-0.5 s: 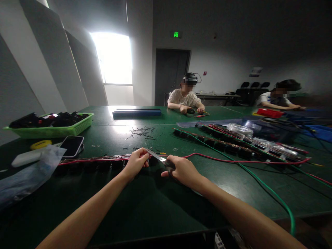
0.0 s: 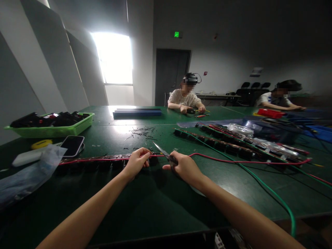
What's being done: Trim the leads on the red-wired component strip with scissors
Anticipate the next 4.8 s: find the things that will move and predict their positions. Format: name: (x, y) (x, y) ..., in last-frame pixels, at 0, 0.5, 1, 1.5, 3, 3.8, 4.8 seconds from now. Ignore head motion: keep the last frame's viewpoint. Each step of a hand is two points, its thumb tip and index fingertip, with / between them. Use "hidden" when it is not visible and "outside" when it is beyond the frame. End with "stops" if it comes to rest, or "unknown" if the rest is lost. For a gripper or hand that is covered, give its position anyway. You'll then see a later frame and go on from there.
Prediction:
dark-handled metal scissors: (169, 157) (166, 157) (165, 157) (164, 158) (162, 161) (162, 161) (165, 158)
right hand: (164, 166)/(170, 161) (169, 165)/(167, 157) (170, 167)/(165, 158) (167, 169)/(165, 161) (165, 172)/(164, 167) (164, 173)/(164, 167) (166, 167)/(164, 158)

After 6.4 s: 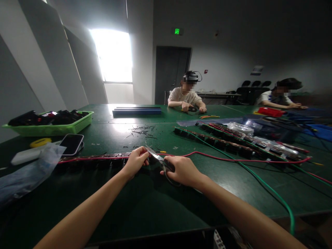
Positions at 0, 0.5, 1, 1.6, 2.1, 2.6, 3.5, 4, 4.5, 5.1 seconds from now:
dark-handled metal scissors: (162, 160) (162, 161) (162, 161) (162, 159) (162, 160) (168, 154) (165, 157) (163, 160) stops
right hand: (162, 172)/(166, 164) (163, 172)/(166, 165) (162, 172)/(166, 165) (162, 171)/(166, 165) (162, 172)/(166, 164) (168, 160)/(168, 154) (164, 169)/(166, 157) (162, 173)/(166, 160) (162, 173)/(167, 164) (162, 173)/(168, 166)

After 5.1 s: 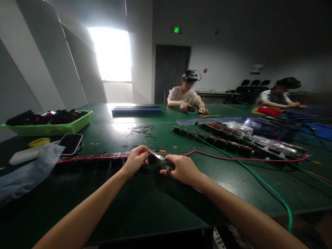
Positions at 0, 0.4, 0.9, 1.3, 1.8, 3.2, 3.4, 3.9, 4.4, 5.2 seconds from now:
dark-handled metal scissors: (163, 160) (163, 160) (165, 156) (167, 154) (163, 155) (160, 158) (160, 158) (160, 159) (160, 159) (164, 155)
right hand: (162, 172)/(168, 165) (161, 174)/(167, 163) (161, 170)/(167, 160) (168, 162)/(165, 155) (168, 163)/(163, 155) (160, 173)/(162, 159) (159, 174)/(162, 159) (160, 173)/(162, 159) (161, 173)/(162, 161) (162, 167)/(164, 156)

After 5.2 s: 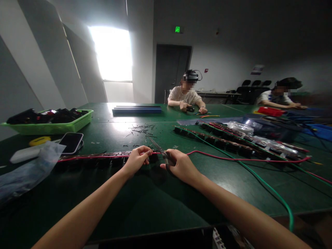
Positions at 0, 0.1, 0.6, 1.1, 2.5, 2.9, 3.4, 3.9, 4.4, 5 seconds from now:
right hand: (163, 166)/(164, 156) (163, 165)/(165, 155) (163, 166)/(166, 155) (162, 170)/(165, 160) (163, 170)/(161, 157) (163, 169)/(162, 156) (164, 161)/(164, 153) (167, 163)/(162, 153) (163, 169)/(164, 157) (160, 173)/(162, 160)

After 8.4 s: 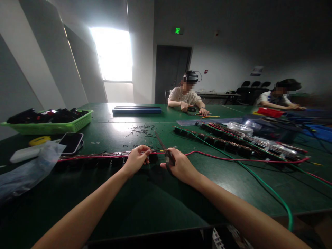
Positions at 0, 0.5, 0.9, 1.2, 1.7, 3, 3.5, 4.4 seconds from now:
dark-handled metal scissors: (167, 153) (161, 157) (161, 158) (161, 157) (161, 157) (162, 157) (162, 155) (160, 158)
right hand: (162, 165)/(166, 154) (158, 173)/(162, 158) (159, 173)/(162, 160) (159, 173)/(162, 160) (159, 174)/(162, 160) (166, 165)/(160, 152) (161, 166)/(163, 157) (160, 171)/(161, 158)

